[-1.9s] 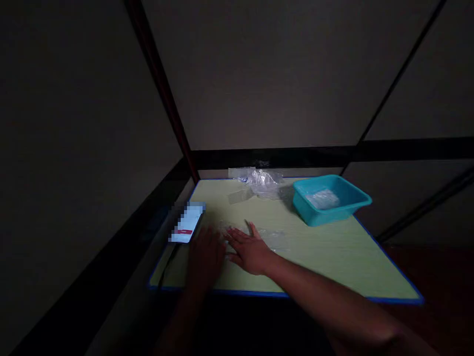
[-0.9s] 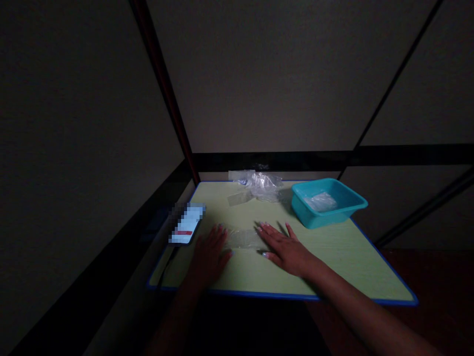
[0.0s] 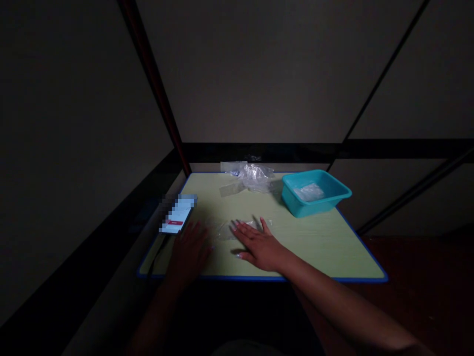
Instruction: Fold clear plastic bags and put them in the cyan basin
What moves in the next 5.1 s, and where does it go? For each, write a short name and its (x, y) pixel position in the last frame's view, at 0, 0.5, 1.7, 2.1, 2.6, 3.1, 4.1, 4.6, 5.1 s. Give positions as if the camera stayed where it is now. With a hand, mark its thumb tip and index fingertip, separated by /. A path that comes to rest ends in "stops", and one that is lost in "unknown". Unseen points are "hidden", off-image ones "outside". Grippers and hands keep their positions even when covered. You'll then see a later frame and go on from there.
clear plastic bag: (233, 230) (243, 230) (234, 235) (234, 234) (235, 234) (234, 234) stops
left hand: (208, 247)/(208, 231) (209, 245)/(211, 234) (210, 240)/(213, 232) (210, 240)/(211, 229) (208, 241)/(211, 228) (208, 241)/(211, 225) (210, 241)/(210, 227) (210, 241)/(211, 225) (219, 249)/(223, 227)
right hand: (237, 257)/(231, 229) (214, 249)/(212, 226) (223, 231)/(224, 228) (223, 228)/(223, 223) (226, 229)/(228, 228) (226, 227)/(227, 228) (234, 222)/(237, 223) stops

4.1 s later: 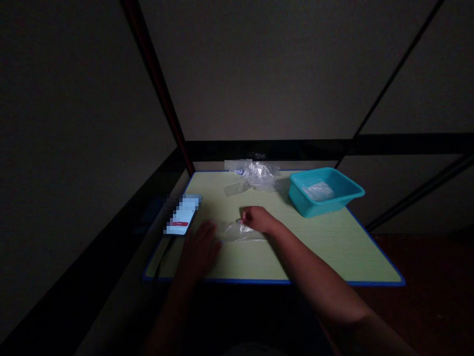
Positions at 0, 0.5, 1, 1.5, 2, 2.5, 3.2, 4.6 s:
clear plastic bag: (241, 231) (241, 231) (240, 231) (245, 227) (249, 230) (239, 226) (251, 229) (248, 229)
left hand: (217, 242)/(217, 227) (217, 242)/(217, 225) (226, 250)/(230, 227) (237, 248)/(237, 232) (233, 245)/(228, 225) (276, 245)/(270, 224) (245, 240)/(238, 221) (233, 230)/(221, 213)
right hand: (241, 222)/(243, 223) (240, 222)/(243, 224) (240, 221)/(242, 222) (233, 235)/(233, 215) (260, 243)/(268, 220) (269, 244)/(267, 222) (260, 242)/(272, 220) (265, 239)/(272, 220)

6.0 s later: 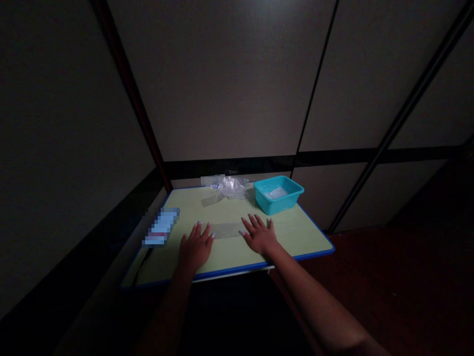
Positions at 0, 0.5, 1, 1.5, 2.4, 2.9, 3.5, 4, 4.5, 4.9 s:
clear plastic bag: (227, 230) (221, 234) (224, 227) (222, 229) (219, 229) (219, 229) (219, 229) (215, 230) (225, 230) (225, 231)
left hand: (211, 237)/(210, 225) (203, 249)/(193, 236) (222, 240)/(220, 225) (216, 243)/(216, 228) (203, 242)/(196, 230) (193, 268)/(196, 257) (187, 268)/(186, 254) (191, 263)/(182, 246) (225, 244)/(220, 228) (225, 246)/(220, 230)
right hand: (242, 231)/(243, 218) (241, 237)/(239, 224) (235, 245)/(229, 228) (228, 248)/(227, 231) (250, 225)/(253, 207) (246, 230)/(248, 211) (239, 234)/(241, 214) (216, 254)/(217, 232) (245, 229)/(246, 220) (240, 230)/(245, 225)

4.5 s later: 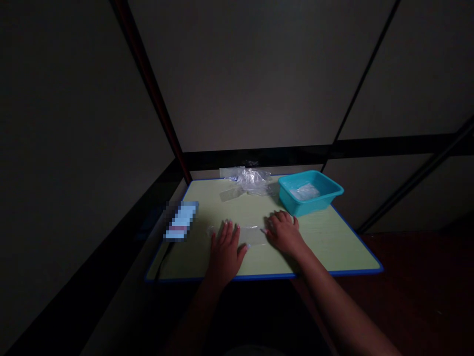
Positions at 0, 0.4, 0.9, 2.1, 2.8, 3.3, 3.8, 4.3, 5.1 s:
clear plastic bag: (246, 234) (246, 235) (247, 234) (248, 237) (247, 235) (246, 235) (249, 235) (256, 233) (240, 234)
left hand: (244, 245)/(239, 227) (245, 246)/(239, 228) (243, 246)/(239, 229) (245, 248)/(242, 231) (245, 247)/(241, 230) (248, 249)/(239, 228) (260, 254)/(242, 228) (280, 255)/(255, 227) (276, 248)/(261, 221)
right hand: (266, 230)/(268, 219) (261, 230)/(267, 224) (266, 230)/(263, 219) (266, 226)/(267, 229) (263, 239)/(265, 224) (270, 229)/(269, 219) (272, 226)/(272, 213) (272, 219)/(271, 205) (260, 219)/(258, 203)

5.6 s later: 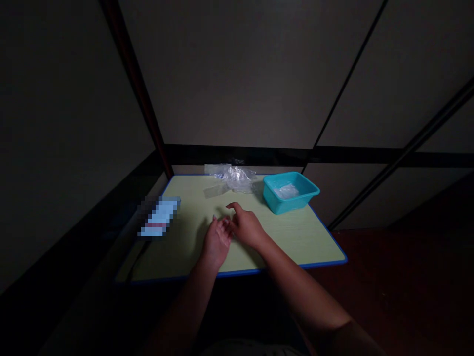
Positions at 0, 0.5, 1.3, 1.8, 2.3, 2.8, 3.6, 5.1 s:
left hand: (216, 216)/(227, 218) (222, 213)/(227, 218) (228, 223)/(221, 210) (223, 224)/(221, 210) (215, 229)/(222, 211) (239, 250)/(242, 229) (231, 241)/(226, 223) (225, 231)/(224, 217)
right hand: (227, 222)/(225, 209) (225, 229)/(223, 221) (241, 240)/(242, 219) (235, 249)/(237, 227) unknown

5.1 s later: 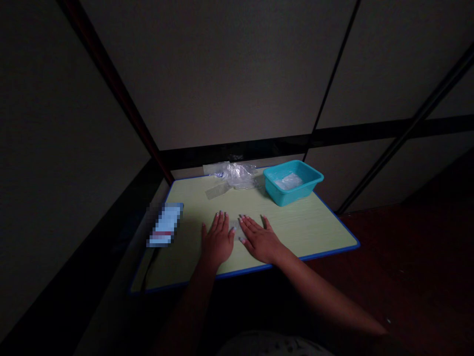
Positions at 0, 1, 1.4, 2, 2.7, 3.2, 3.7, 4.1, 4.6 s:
left hand: (231, 230)/(229, 215) (242, 235)/(239, 220) (242, 235)/(239, 219) (248, 239)/(238, 219) (252, 242)/(240, 224) (245, 243)/(242, 220) (244, 242)/(242, 217) (241, 242)/(237, 217) (252, 257)/(244, 229)
right hand: (242, 239)/(238, 221) (247, 220)/(253, 215) (250, 219)/(252, 211) (253, 224)/(249, 210) (226, 225)/(218, 213) (234, 235)/(233, 219) (229, 228)/(238, 212) (242, 222)/(247, 208) (242, 223)/(249, 209)

